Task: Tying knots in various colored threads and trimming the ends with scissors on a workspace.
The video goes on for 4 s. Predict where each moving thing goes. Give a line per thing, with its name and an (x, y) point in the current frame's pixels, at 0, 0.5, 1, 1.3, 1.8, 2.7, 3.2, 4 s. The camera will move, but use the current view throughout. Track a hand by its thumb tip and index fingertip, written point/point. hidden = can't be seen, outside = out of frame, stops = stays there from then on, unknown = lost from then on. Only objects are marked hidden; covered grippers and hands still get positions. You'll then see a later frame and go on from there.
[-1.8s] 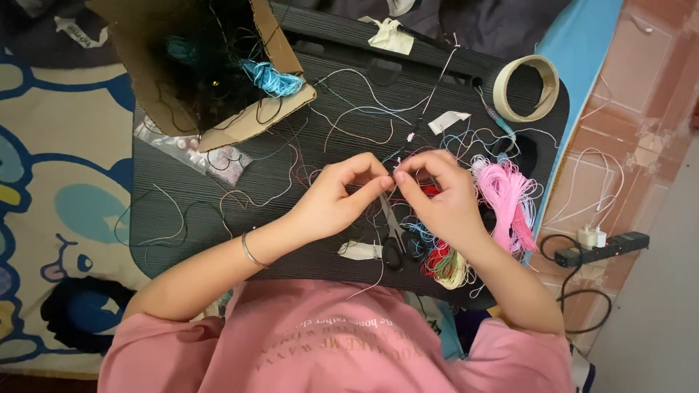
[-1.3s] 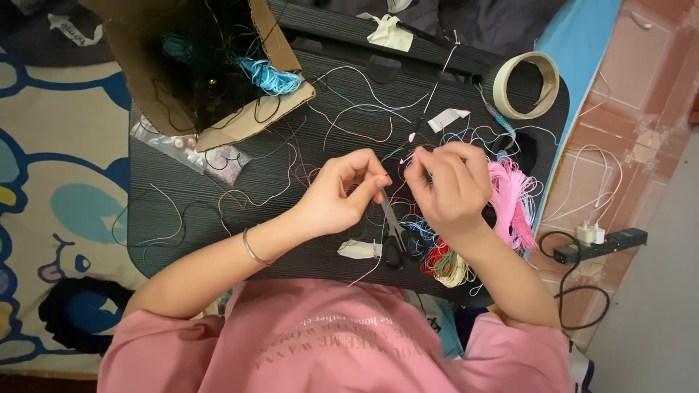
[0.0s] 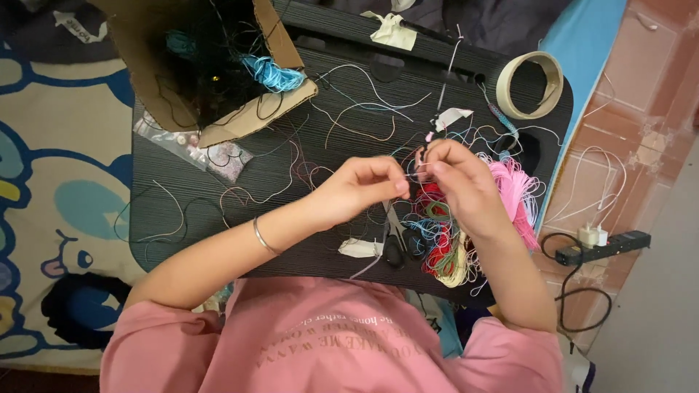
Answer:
pink and black knotted cord: (422, 151) (402, 157) (406, 160) (405, 160) (405, 162) (411, 162) (422, 164) (408, 161)
left hand: (406, 188)/(406, 198) (391, 166)/(389, 174) (392, 178)/(393, 187) (395, 188)/(399, 197) (391, 200)/(395, 201) (390, 195)/(390, 199) (401, 201)/(400, 203) (382, 178)/(386, 189)
right hand: (434, 166)/(430, 175) (404, 173)/(396, 167) (400, 236)/(398, 228) (375, 334)/(394, 294) (394, 191)/(397, 191) (431, 147)/(428, 151) (434, 182)/(434, 188) (427, 246)/(435, 247)

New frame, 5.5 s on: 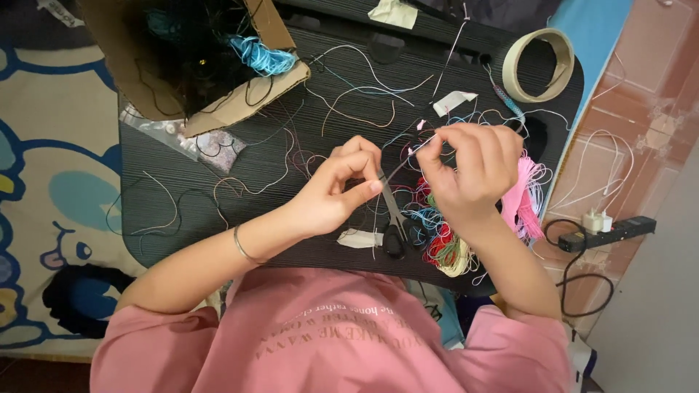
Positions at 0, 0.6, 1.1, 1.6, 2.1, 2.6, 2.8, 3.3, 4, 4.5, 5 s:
pink and black knotted cord: (411, 151) (422, 154) (418, 150) (416, 168) (409, 165) (405, 162) (407, 158) (406, 154) (409, 154) (405, 144) (404, 144)
left hand: (382, 184)/(374, 194) (400, 194)/(395, 195) (395, 183)/(391, 185) (386, 188)/(391, 200) (380, 171)/(383, 184) (381, 206)/(386, 217) (382, 202)/(385, 207) (387, 185)/(396, 159) (379, 176)/(405, 151) (376, 160)/(402, 145) (392, 163)/(405, 147)
right hand: (443, 131)/(438, 135) (434, 180)/(427, 190) (411, 172)/(405, 171) (399, 265)/(403, 253) (383, 279)/(371, 271) (401, 199)/(391, 176) (397, 180)/(391, 184) (405, 172)/(398, 171) (432, 138)/(431, 137) (440, 138)/(425, 123) (409, 139)/(412, 145)

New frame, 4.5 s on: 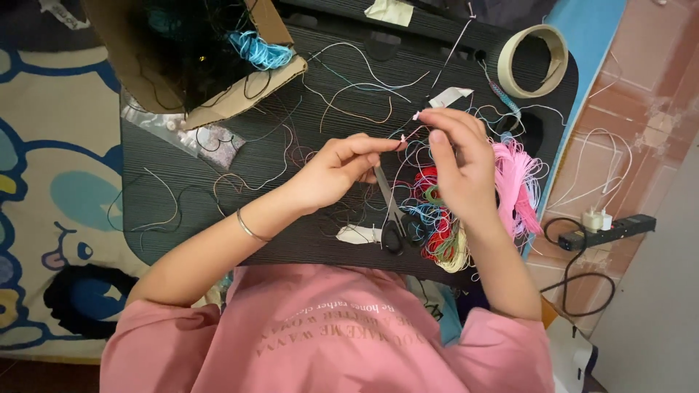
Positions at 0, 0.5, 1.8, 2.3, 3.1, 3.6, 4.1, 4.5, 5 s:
pink and black knotted cord: (403, 139) (402, 139) (404, 144) (404, 154) (403, 150) (404, 155) (402, 151) (398, 153) (405, 146)
left hand: (374, 156)/(400, 140) (390, 158)/(403, 142) (391, 170)/(396, 177) (352, 276)/(357, 286) (398, 179)/(403, 151) (397, 185)/(395, 185) (383, 171)/(384, 174) (384, 167)/(379, 176) (386, 169)/(385, 173)
right hand: (437, 132)/(422, 117) (407, 133)/(410, 140) (410, 132)/(400, 128) (378, 217)/(371, 215) (406, 197)/(411, 170) (401, 167)/(400, 161) (410, 172)/(395, 167) (397, 172)/(388, 167) (402, 163)/(390, 159)

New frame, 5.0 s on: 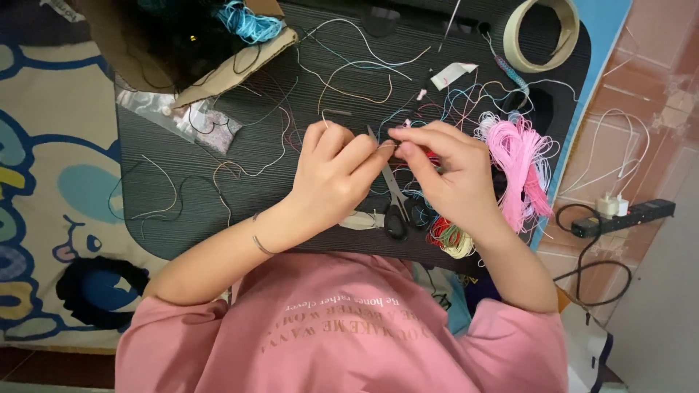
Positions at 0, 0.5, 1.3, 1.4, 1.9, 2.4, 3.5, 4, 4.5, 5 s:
pink and black knotted cord: (407, 124) (403, 126) (404, 125) (403, 122) (388, 137) (384, 156) (392, 130) (403, 119) stops
left hand: (388, 149)/(387, 153) (389, 144)/(382, 152) (392, 142)/(385, 149) (391, 141)/(385, 147) (380, 144)/(372, 149) (380, 137)/(384, 120) (387, 149)/(383, 148) (386, 153)/(380, 157) (385, 145)/(377, 150) (388, 149)/(399, 122)
right hand: (405, 142)/(391, 138) (402, 151)/(390, 148) (401, 147)/(392, 137) (401, 143)/(388, 134) (398, 146)/(397, 145) (371, 226)/(384, 214) (388, 142)/(386, 142) (423, 112)/(420, 114) (437, 111)/(441, 118) (405, 129)/(399, 120)

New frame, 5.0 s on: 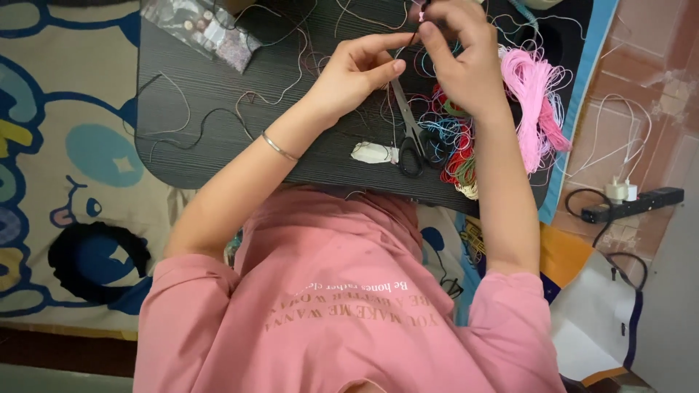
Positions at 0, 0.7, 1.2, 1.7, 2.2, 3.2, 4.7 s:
pink and black knotted cord: (422, 16) (430, 24) (435, 41) (413, 97) (418, 107) (445, 19) (430, 32)
left hand: (403, 65)/(414, 37) (417, 41)/(419, 45) (421, 87)/(415, 90) (380, 200)/(387, 197) (367, 236)/(373, 233) (445, 27)/(454, 25) (422, 45)/(434, 49)
right hand: (424, 23)/(417, 20) (419, 36)/(414, 32) (420, 68)/(412, 64) (386, 162)/(386, 172) (391, 179)/(387, 185) (378, 187)/(371, 181) (441, 55)/(438, 49)

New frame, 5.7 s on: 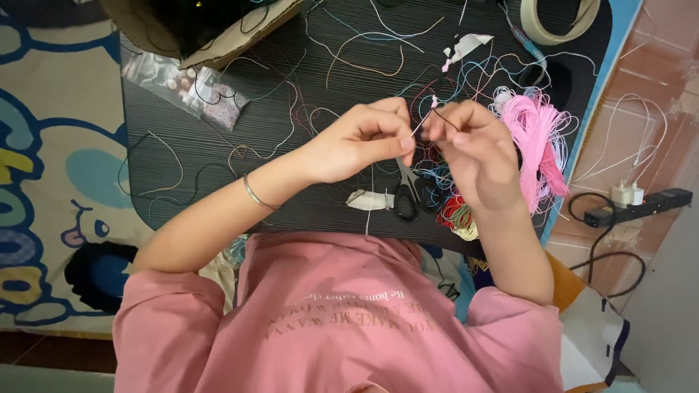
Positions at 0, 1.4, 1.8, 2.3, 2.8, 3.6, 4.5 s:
left hand: (413, 149)/(414, 165) (411, 143)/(411, 152) (406, 145)/(412, 163) (403, 167)/(412, 181) (399, 169)/(401, 185) (403, 141)/(419, 136) (394, 138)/(410, 155)
right hand: (448, 137)/(447, 143) (449, 149)/(445, 155) (390, 250)/(407, 238) (425, 142)/(414, 120) (438, 104)/(436, 93) (423, 172)/(431, 135) (457, 73)/(454, 69)

